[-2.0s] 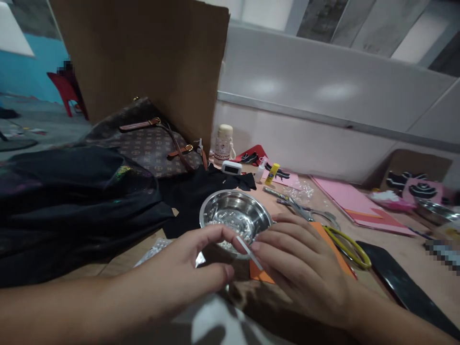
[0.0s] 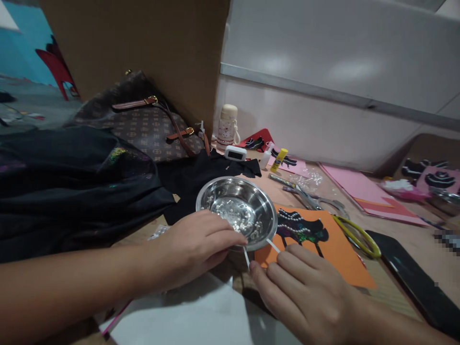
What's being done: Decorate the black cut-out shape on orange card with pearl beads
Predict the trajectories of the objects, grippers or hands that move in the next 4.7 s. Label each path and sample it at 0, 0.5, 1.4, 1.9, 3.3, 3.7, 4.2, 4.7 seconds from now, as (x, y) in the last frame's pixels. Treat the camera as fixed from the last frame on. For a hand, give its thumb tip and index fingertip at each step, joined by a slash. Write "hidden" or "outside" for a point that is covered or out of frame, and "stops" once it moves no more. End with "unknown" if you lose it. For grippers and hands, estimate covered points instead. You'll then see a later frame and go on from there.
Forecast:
thin white strip: (247, 258) (246, 260) (249, 266) (249, 266) (249, 266) (249, 266) (249, 266) (244, 275)
right hand: (269, 288)/(249, 274) (266, 287)/(247, 271) (324, 191)/(316, 195) (312, 201)/(312, 198) (312, 180)/(312, 178) (294, 210)/(275, 203) (263, 253)/(255, 254) (259, 253)/(246, 255)

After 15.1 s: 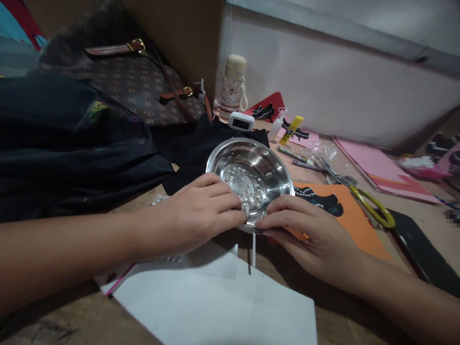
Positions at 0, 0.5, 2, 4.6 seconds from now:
thin white strip: (254, 249) (255, 247) hidden (252, 214)
metal tweezers: hidden hidden (280, 280) (294, 279)
left hand: (240, 219)/(243, 222) (241, 215)/(244, 220) (237, 208)/(244, 213) (237, 227)/(249, 221)
right hand: (268, 225)/(257, 230) (271, 228)/(260, 233) (310, 285)/(288, 282) unknown

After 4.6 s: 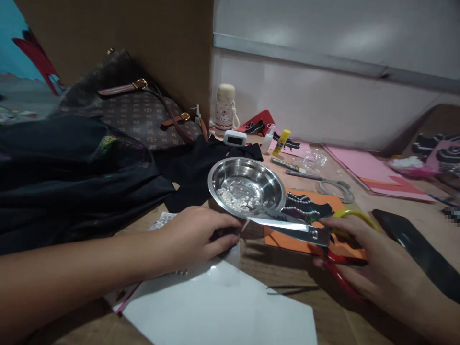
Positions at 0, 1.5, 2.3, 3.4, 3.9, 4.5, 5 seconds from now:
scissors with yellow and red handles: hidden (305, 236) (313, 238) (310, 251) (355, 187) (346, 190) (346, 192)
left hand: (235, 240)/(246, 232) (234, 239)/(242, 236) (232, 232)/(237, 233) (239, 240)/(238, 250) unknown

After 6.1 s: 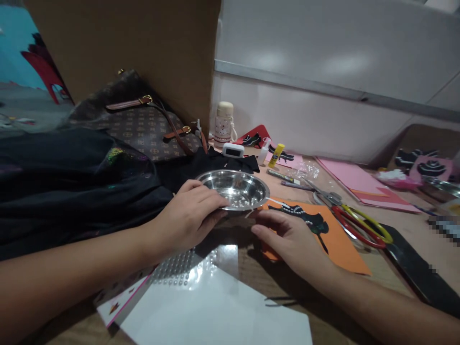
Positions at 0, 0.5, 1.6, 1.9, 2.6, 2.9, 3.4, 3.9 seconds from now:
steel bowl of pearl beads: (232, 194) (231, 193) (222, 184) stops
thin white strip: (249, 214) (251, 219) hidden hidden (236, 253) (234, 256) hidden hidden
clear sheet of pearl stickers: (187, 264) (187, 264) (190, 258) (205, 263) (204, 268) (202, 271) (206, 266) (208, 265)
left hand: (224, 209)/(228, 210) (222, 210)/(227, 211) (203, 224)/(206, 213) unknown
right hand: (251, 227)/(246, 223) (243, 230)/(248, 238) outside/(210, 289) (244, 319)/(233, 289) (242, 276)/(237, 278) (240, 279)/(233, 279) (242, 261)/(232, 260) (258, 266)/(246, 266)

